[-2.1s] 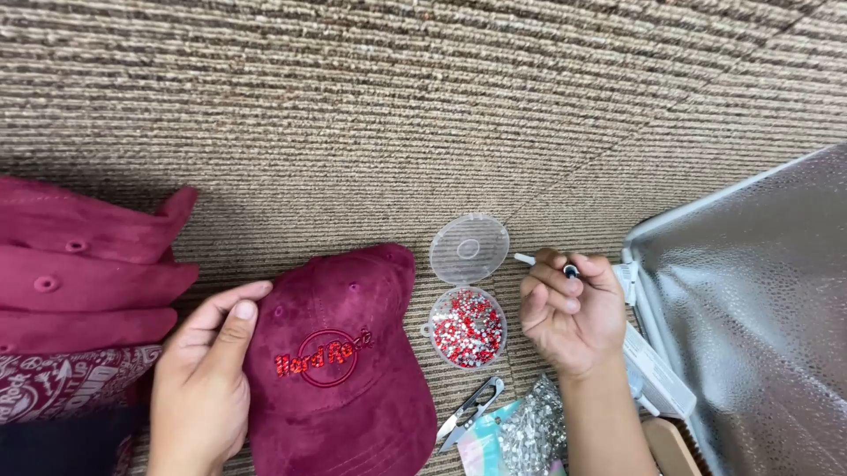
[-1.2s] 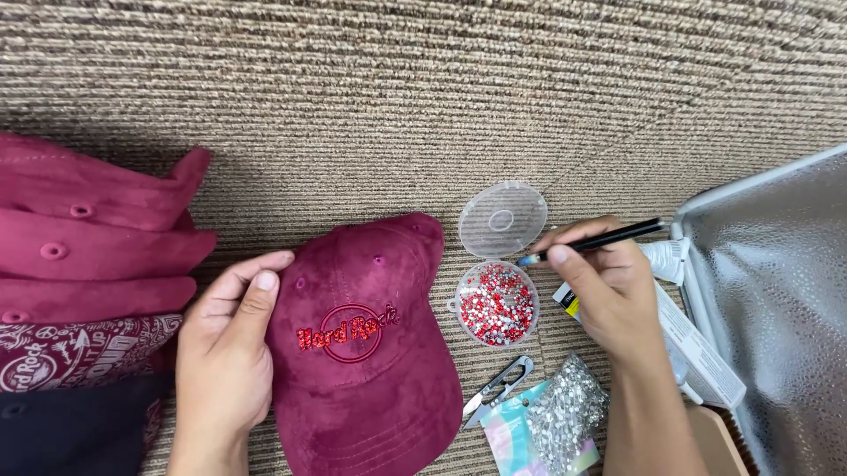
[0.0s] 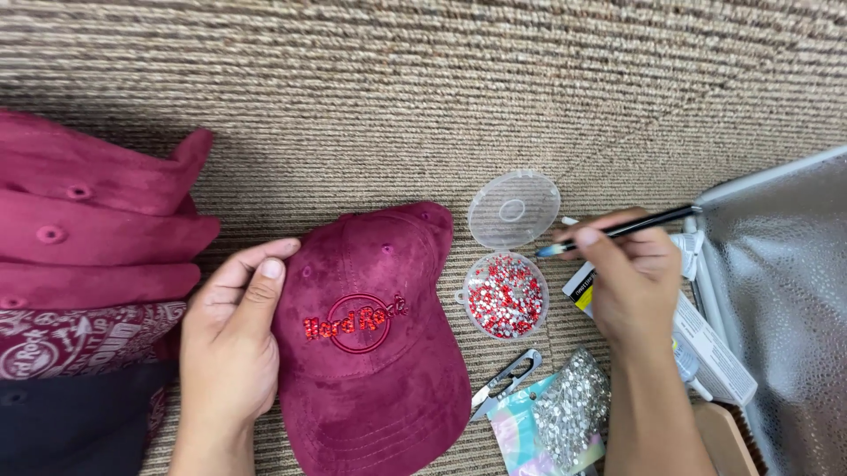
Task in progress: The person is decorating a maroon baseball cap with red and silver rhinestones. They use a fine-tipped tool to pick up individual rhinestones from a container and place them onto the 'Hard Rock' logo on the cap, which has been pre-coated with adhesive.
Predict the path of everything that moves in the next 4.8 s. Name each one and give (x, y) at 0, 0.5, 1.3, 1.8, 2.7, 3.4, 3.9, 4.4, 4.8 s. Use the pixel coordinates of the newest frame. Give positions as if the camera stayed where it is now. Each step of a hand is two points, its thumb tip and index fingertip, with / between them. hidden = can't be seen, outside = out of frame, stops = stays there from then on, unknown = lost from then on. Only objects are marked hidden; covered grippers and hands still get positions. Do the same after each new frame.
black rhinestone picker pen with blue tip: (618, 230) (615, 237) (507, 324) (502, 324) (502, 320) (623, 291) (602, 245) (581, 256) (579, 256)
right hand: (586, 238)/(593, 227) (632, 225)/(609, 237) (460, 324)/(470, 307) (453, 325)/(462, 308) (448, 325)/(459, 304) (564, 290)/(580, 269) (568, 256)/(567, 247) (546, 267)/(542, 255) (544, 265)/(539, 254)

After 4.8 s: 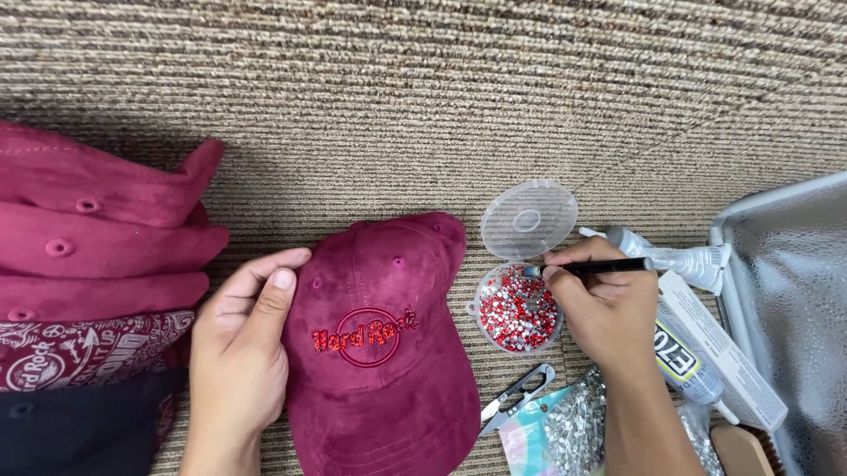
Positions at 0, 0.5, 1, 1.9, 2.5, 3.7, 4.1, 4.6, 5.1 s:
black rhinestone picker pen with blue tip: (590, 267) (631, 297) (508, 357) (514, 356) (507, 360) (660, 254) (616, 258) (595, 270) (600, 269)
right hand: (554, 276)/(549, 265) (595, 302)/(599, 286) (457, 359)/(465, 340) (466, 356)/(473, 336) (460, 358)/(465, 342) (616, 268)/(620, 253) (586, 274)/(581, 260) (560, 283)/(558, 265) (563, 281)/(560, 263)

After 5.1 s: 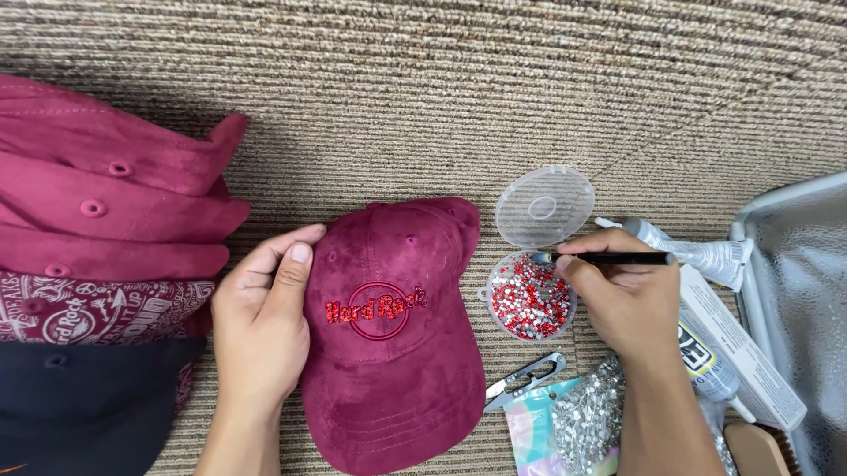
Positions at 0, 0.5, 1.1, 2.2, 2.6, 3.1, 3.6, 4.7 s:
black rhinestone picker pen with blue tip: (605, 258) (586, 315) (509, 338) (506, 341) (506, 343) (600, 303) (514, 322) (683, 248)
right hand: (567, 269)/(565, 251) (542, 326)/(549, 301) (463, 339)/(469, 320) (453, 338)/(462, 324) (452, 340)/(461, 326) (555, 304)/(567, 279) (454, 326)/(462, 305) (640, 256)/(643, 245)

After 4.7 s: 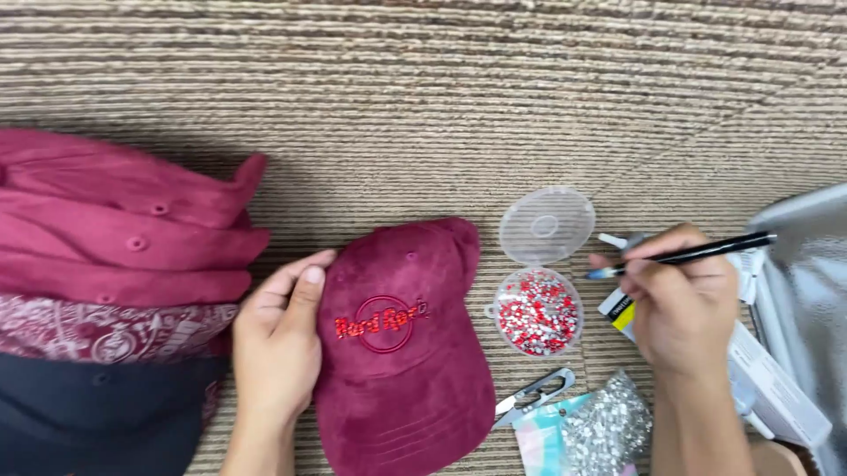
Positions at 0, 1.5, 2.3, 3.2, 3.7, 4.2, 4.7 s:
black rhinestone picker pen with blue tip: (683, 255) (571, 328) (506, 349) (505, 348) (508, 348) (671, 265) (679, 255)
right hand: (642, 265)/(643, 254) (523, 337)/(531, 315) (458, 348)/(461, 334) (459, 346)/(462, 333) (461, 347)/(464, 333) (671, 267)/(669, 247) (654, 251)/(659, 245)

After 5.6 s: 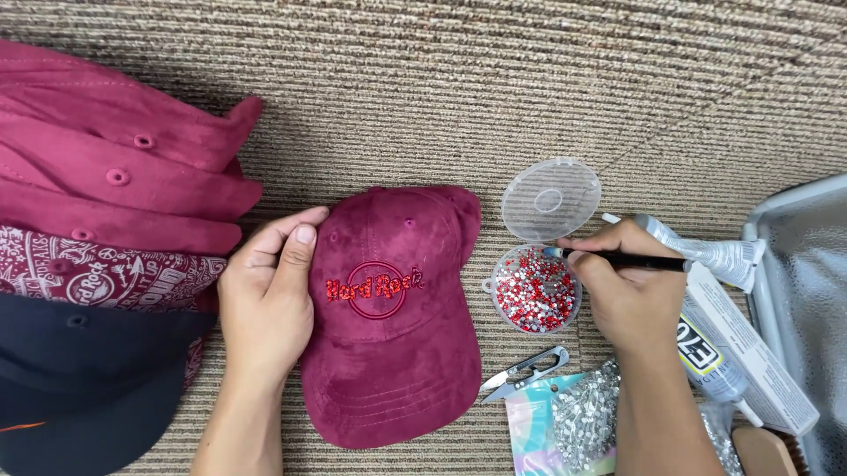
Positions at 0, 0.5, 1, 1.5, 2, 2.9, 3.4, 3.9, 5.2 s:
black rhinestone picker pen with blue tip: (618, 259) (610, 265) (612, 291) (519, 321) (514, 321) (512, 325) (514, 326) (670, 268) (691, 237)
right hand: (582, 262)/(580, 253) (575, 265)/(570, 250) (570, 294)/(573, 278) (471, 320)/(476, 304) (467, 321)/(471, 308) (465, 325)/(470, 309) (468, 323)/(473, 307) (672, 260)/(672, 254) (649, 237)/(649, 233)

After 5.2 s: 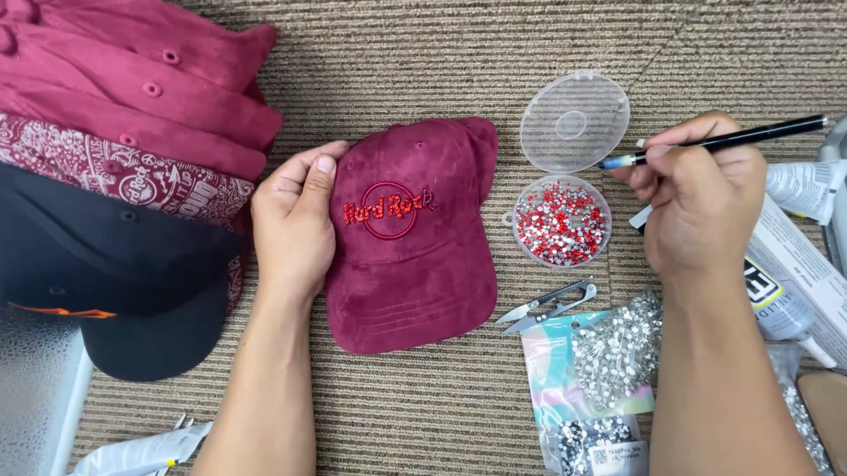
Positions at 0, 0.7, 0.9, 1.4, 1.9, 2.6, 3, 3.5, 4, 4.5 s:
black rhinestone picker pen with blue tip: (715, 143) (670, 158) (635, 174) (618, 174) (609, 175) (679, 149) (540, 197) (517, 202) stops
left hand: (327, 163)/(344, 149) (321, 155)/(350, 151) (331, 156)/(350, 151) (345, 162)/(357, 155) (344, 159)/(356, 154) (339, 158)/(354, 158) stops
right hand: (669, 150)/(667, 144) (631, 178)/(620, 157) (586, 187)/(589, 173) (571, 184)/(568, 172) (563, 186)/(559, 176) (642, 155)/(639, 137) (496, 211)/(507, 185) (471, 207)/(482, 191) (466, 208)/(477, 193) (474, 209)/(485, 193)

